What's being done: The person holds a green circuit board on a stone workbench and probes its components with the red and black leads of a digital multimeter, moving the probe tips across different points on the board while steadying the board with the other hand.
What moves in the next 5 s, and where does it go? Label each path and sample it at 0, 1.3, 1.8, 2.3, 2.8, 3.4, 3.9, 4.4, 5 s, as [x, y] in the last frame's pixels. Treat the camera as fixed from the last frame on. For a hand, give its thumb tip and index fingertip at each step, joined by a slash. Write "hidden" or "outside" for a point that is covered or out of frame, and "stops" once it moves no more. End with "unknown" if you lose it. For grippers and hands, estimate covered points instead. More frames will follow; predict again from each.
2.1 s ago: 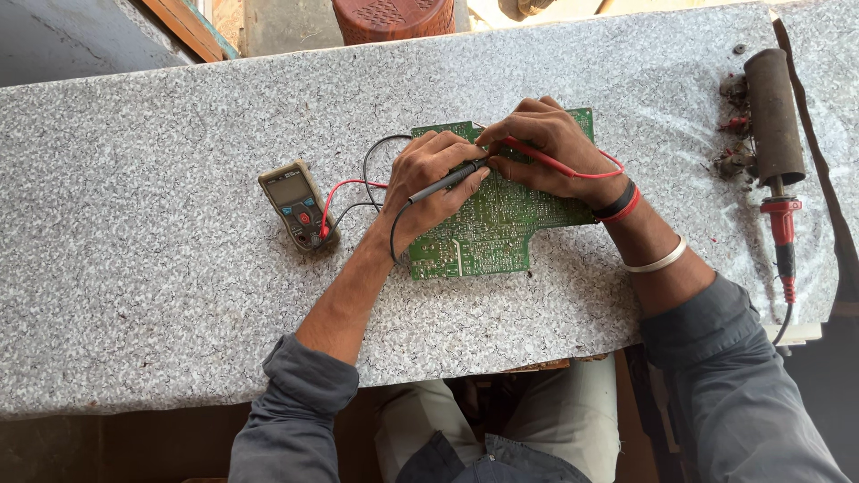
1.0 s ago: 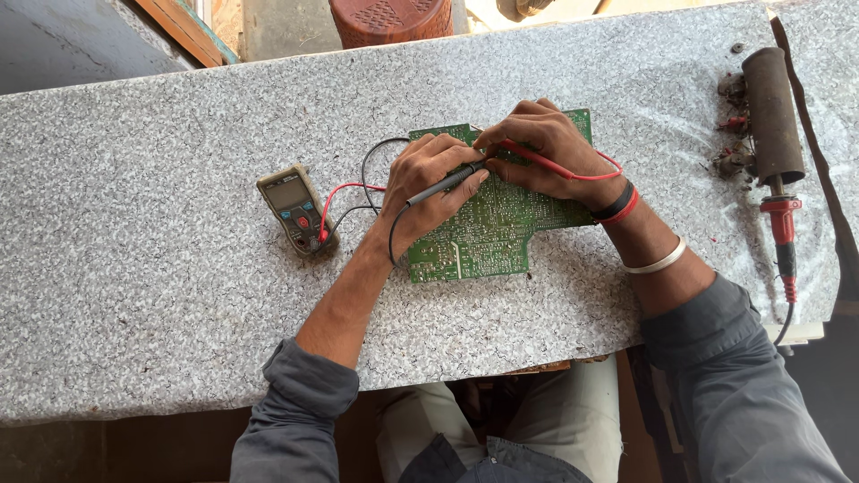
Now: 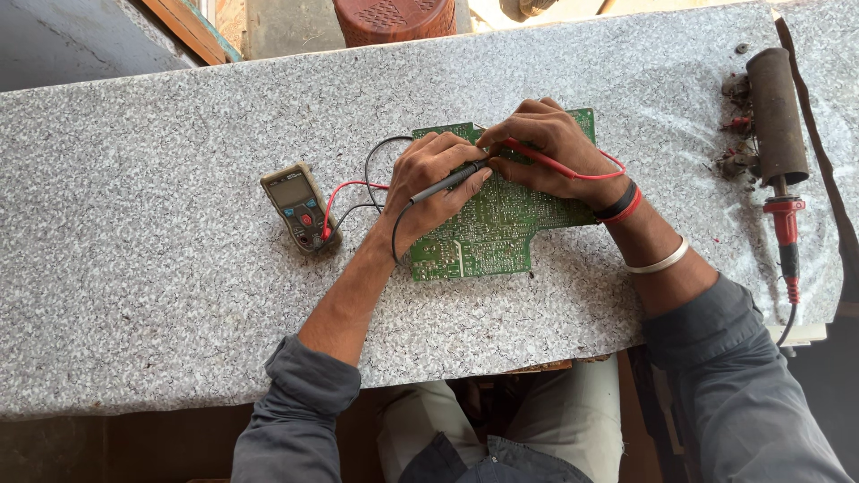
green circuit board: [499, 199] [500, 198] [486, 197] [487, 238] [484, 218] [472, 193] [467, 203] [472, 199] [475, 199]
red multimeter probe: [534, 156] [536, 152] [526, 155] [513, 177] [515, 153] [512, 135] [550, 102] [531, 146] [520, 167]
black multimeter probe: [448, 181] [446, 181] [428, 165] [414, 170] [425, 142] [400, 121] [391, 114] [416, 117] [413, 116]
left hand: [489, 176]/[480, 159] [492, 179]/[478, 151] [469, 157]/[465, 122] [456, 173]/[458, 161] [468, 147]/[470, 136] [434, 116]/[444, 122] [416, 111]/[422, 124] [443, 115]/[448, 123] [441, 118]/[443, 130]
right hand: [490, 171]/[483, 148] [494, 168]/[484, 144] [489, 169]/[479, 145] [475, 195]/[469, 182] [483, 167]/[476, 156] [463, 139]/[465, 124] [581, 68]/[501, 88] [489, 143]/[495, 134] [475, 172]/[483, 167]

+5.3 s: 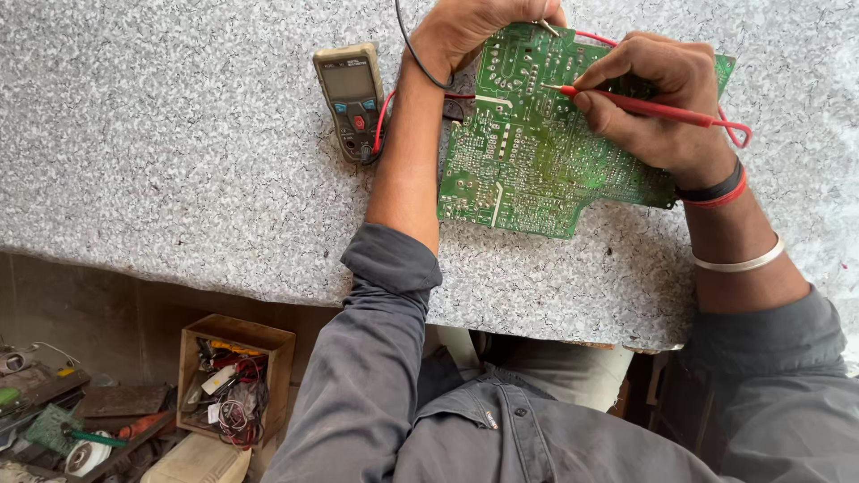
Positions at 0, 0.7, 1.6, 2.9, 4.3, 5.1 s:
red multimeter probe: [638, 106] [698, 71] [683, 64] [653, 105] [658, 98] [659, 92]
black multimeter probe: [537, 19] outside [533, 7] outside outside outside
left hand: [548, 16]/[554, 27] [542, 9]/[549, 20] outside/[548, 6] [539, 6]/[542, 17] stops
right hand: [578, 96]/[591, 94] [663, 38]/[650, 43] [612, 56]/[613, 50] [596, 91]/[596, 90] [593, 87]/[596, 87] [595, 83]/[599, 77]

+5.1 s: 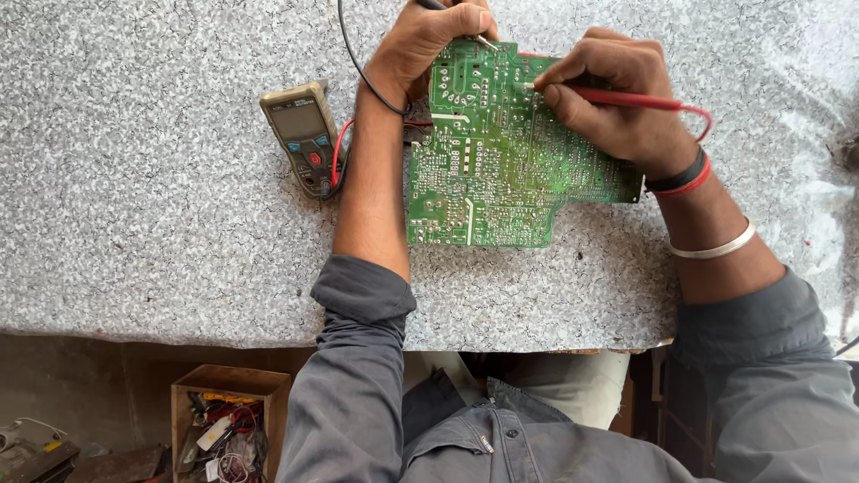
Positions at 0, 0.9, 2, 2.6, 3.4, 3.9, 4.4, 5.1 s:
black multimeter probe: [451, 15] [475, 27] [475, 25] [478, 25] [476, 27] [479, 30] stops
left hand: [486, 24]/[491, 34] [487, 20]/[483, 25] [481, 13]/[482, 22] [485, 12]/[481, 25] [485, 15]/[474, 27] stops
right hand: [547, 94]/[550, 88] [536, 97]/[540, 88] [533, 98]/[542, 95] [538, 96]/[545, 92] [541, 103]/[546, 95] [552, 83]/[550, 77] [555, 96]/[557, 96] [549, 110]/[552, 107]

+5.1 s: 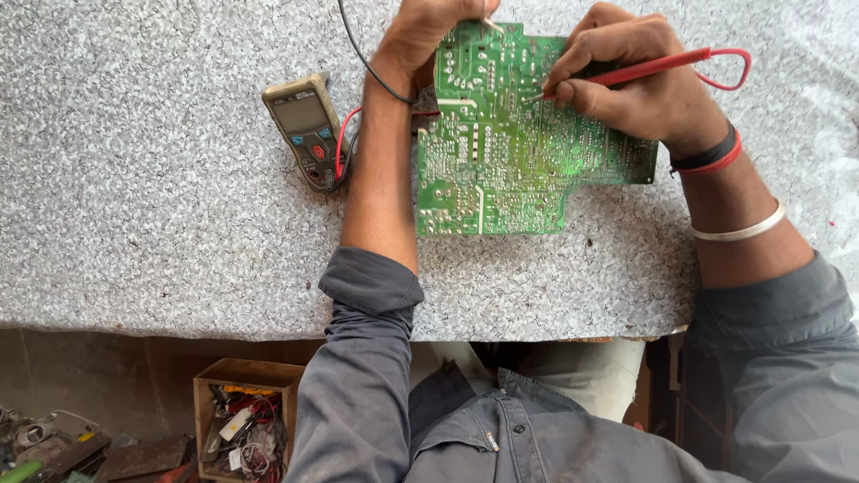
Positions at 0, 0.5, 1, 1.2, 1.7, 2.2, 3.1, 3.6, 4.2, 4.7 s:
red multimeter probe: [625, 75] [618, 71] [607, 87] [604, 107] [610, 96] [623, 87] [627, 81] [627, 87] [621, 87] [641, 76]
right hand: [555, 94]/[558, 91] [560, 69]/[560, 66] [556, 68]/[562, 61] [545, 93]/[550, 84] [555, 83]/[559, 81] [566, 67]/[568, 80] [574, 62]/[569, 72] [578, 66]/[570, 76] [564, 68]/[564, 71] [587, 53]/[577, 61]

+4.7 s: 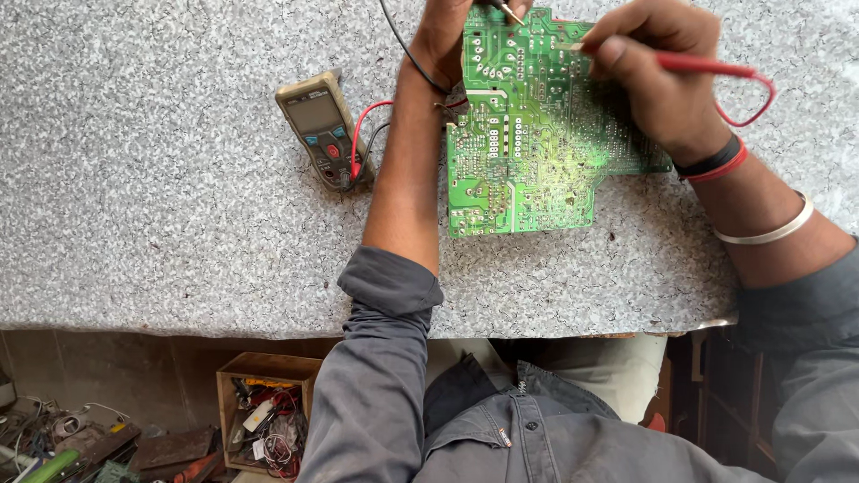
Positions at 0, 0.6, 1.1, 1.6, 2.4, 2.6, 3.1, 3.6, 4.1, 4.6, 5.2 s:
green circuit board: [561, 117] [563, 119] [559, 121] [556, 121] [558, 121] [556, 122] [555, 122] [551, 126] [539, 130] stops
red multimeter probe: [664, 60] [671, 57] [645, 90] [642, 93] [643, 84] [640, 82] [642, 86] [614, 107] [609, 103] stops
black multimeter probe: [505, 7] [501, 9] [495, 10] [499, 13] [500, 13] [499, 13] [491, 7] outside outside stops
left hand: outside/[511, 14] outside/[509, 18] outside/[503, 23] outside/[499, 15] outside/[499, 17] outside/[497, 16] outside/[497, 16] outside stops
right hand: [607, 38]/[596, 47] [612, 36]/[602, 50] [590, 66]/[585, 73] [584, 72]/[581, 83] [582, 62]/[580, 75] [580, 64]/[577, 75] [575, 64]/[575, 73] [554, 108]/[546, 78] [560, 109]/[537, 87] [556, 107]/[534, 85] [558, 107]/[536, 77]

